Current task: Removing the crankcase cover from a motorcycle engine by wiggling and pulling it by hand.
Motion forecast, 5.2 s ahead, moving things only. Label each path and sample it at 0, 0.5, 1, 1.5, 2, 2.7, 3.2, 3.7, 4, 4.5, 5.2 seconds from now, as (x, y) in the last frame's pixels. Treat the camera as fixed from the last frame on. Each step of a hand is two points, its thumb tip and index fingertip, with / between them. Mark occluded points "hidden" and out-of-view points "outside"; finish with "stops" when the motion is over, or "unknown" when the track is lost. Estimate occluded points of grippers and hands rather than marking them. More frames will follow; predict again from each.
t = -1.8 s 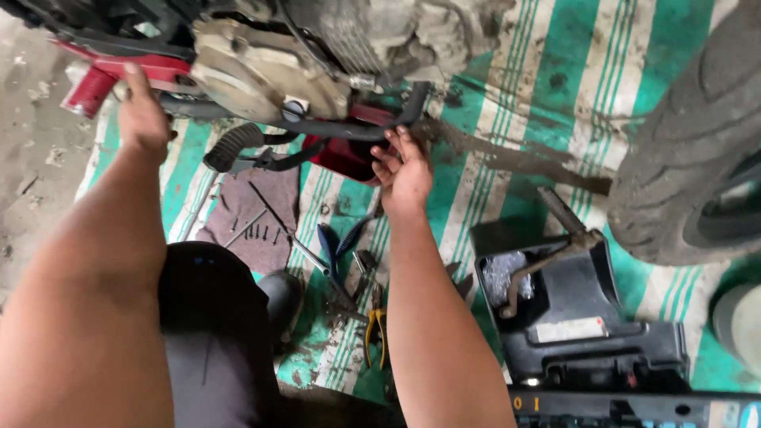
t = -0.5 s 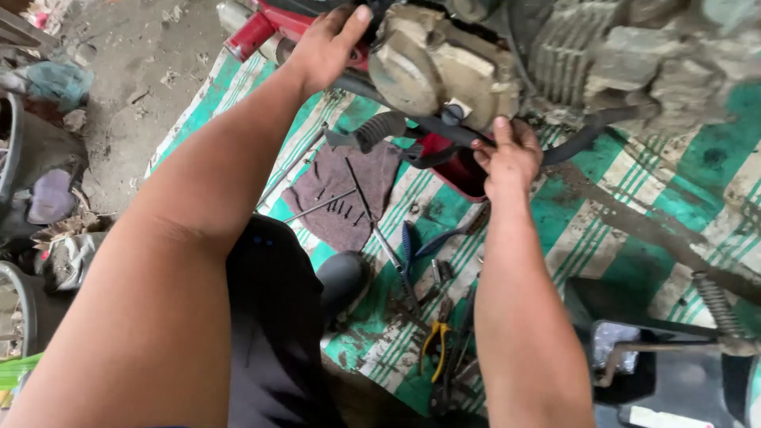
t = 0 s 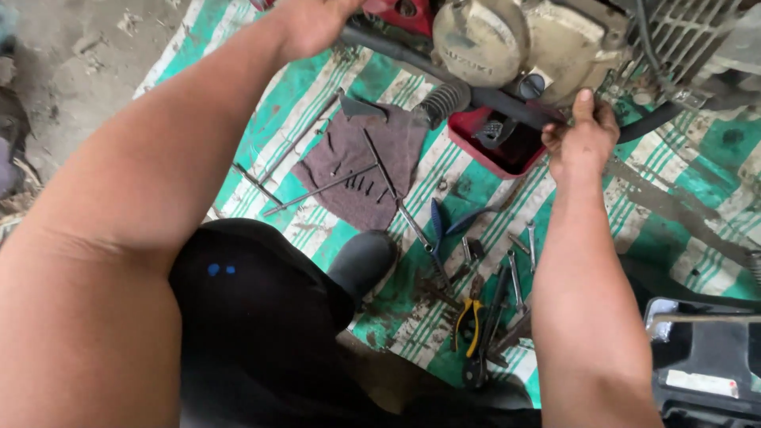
metal Suzuki crankcase cover: (527, 45) (533, 56) (528, 8) (624, 4) (650, 15) (629, 27) (526, 8) (532, 8) (529, 15) (566, 33) (508, 13)
right hand: (591, 92)/(584, 94) (599, 102)/(595, 105) (612, 60)/(600, 62) (728, 51)/(681, 83) (722, 67)/(672, 89) (692, 71)/(649, 89) (665, 73)/(623, 115) (643, 63)/(597, 99) (654, 86)/(620, 124) (680, 98)/(642, 125) outside

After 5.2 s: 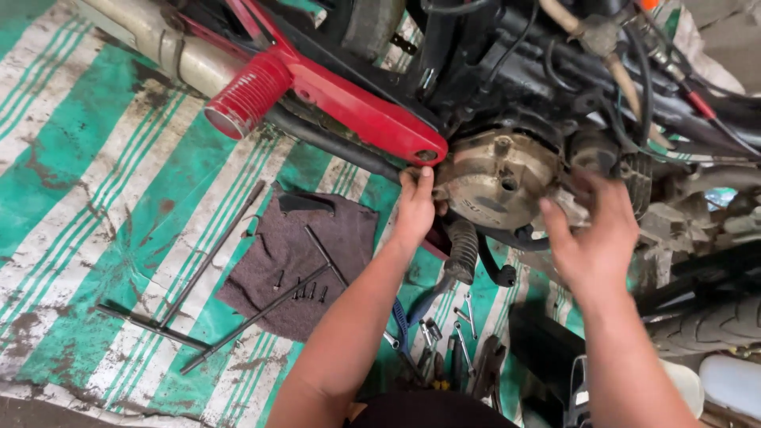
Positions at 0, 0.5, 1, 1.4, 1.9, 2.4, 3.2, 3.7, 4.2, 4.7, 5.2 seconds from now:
metal Suzuki crankcase cover: (509, 182) (508, 182) (511, 182) (510, 184) (503, 181) (499, 180) (487, 189) (527, 180) stops
left hand: (425, 167)/(426, 174) (441, 172)/(445, 173) (446, 166)/(455, 173) (447, 166)/(456, 174) (442, 160)/(453, 171) (445, 165)/(451, 172) (416, 172)/(428, 179) (413, 216)/(412, 204) (523, 238)/(508, 216) (592, 193)/(565, 178) (551, 168)/(532, 150)
right hand: (546, 205)/(576, 176) (494, 156)/(519, 122) (497, 150)/(522, 125) (495, 148)/(522, 124) (492, 148)/(520, 124) (491, 149)/(520, 128) (576, 230)/(580, 206) outside outside outside outside

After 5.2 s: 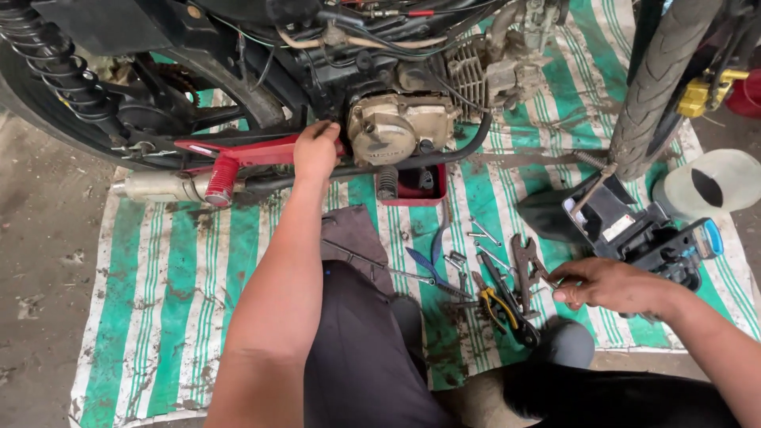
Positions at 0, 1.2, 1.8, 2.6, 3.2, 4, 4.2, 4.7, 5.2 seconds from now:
metal Suzuki crankcase cover: (397, 131) (397, 131) (397, 131) (405, 144) (411, 146) (412, 157) stops
left hand: (334, 125)/(334, 122) (246, 114)/(255, 120) (338, 119)/(322, 102) (373, 159)/(352, 109) (381, 157)/(353, 115) stops
right hand: (557, 292)/(557, 280) (458, 216)/(465, 206) (471, 165)/(482, 166) (462, 150)/(463, 147) (456, 152)/(461, 154) (460, 163)/(460, 163) (461, 165)/(460, 163) (460, 161)/(457, 160) (465, 169)/(462, 168)

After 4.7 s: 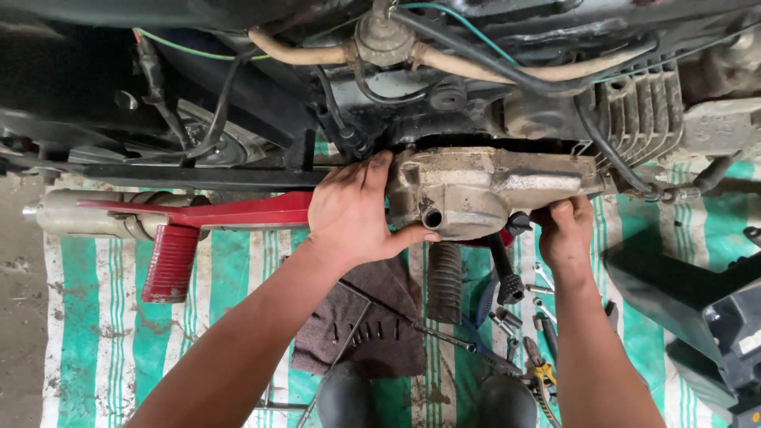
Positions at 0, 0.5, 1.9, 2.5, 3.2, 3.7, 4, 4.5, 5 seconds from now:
right hand: (558, 197)/(551, 186) (558, 200)/(551, 189) (570, 182)/(560, 193) (568, 177)/(561, 193) (570, 179)/(559, 189) (573, 178)/(564, 184) (568, 174)/(559, 183) (561, 177)/(558, 183) (567, 174)/(561, 175)

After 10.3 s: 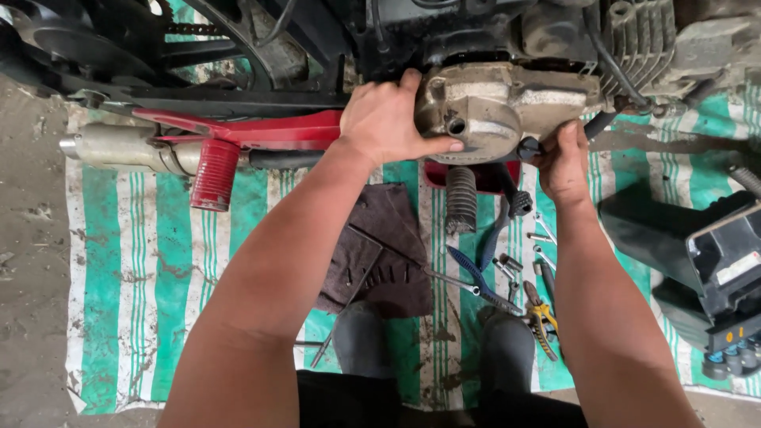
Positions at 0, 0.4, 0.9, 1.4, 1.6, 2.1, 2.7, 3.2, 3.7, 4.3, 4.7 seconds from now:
left hand: (460, 146)/(404, 85) (459, 149)/(401, 87) (460, 147)/(399, 83) (457, 147)/(399, 82) (457, 148)/(400, 83) (451, 149)/(406, 82) (446, 150)/(403, 81) stops
right hand: (577, 123)/(558, 123) (574, 124)/(553, 126) (566, 124)/(554, 118) (577, 116)/(564, 107) (576, 114)/(566, 104) (577, 108)/(589, 96) (579, 116)/(588, 105) (589, 129)/(571, 122) (588, 127)/(566, 138) (584, 128)/(567, 127) (588, 126)/(564, 128)

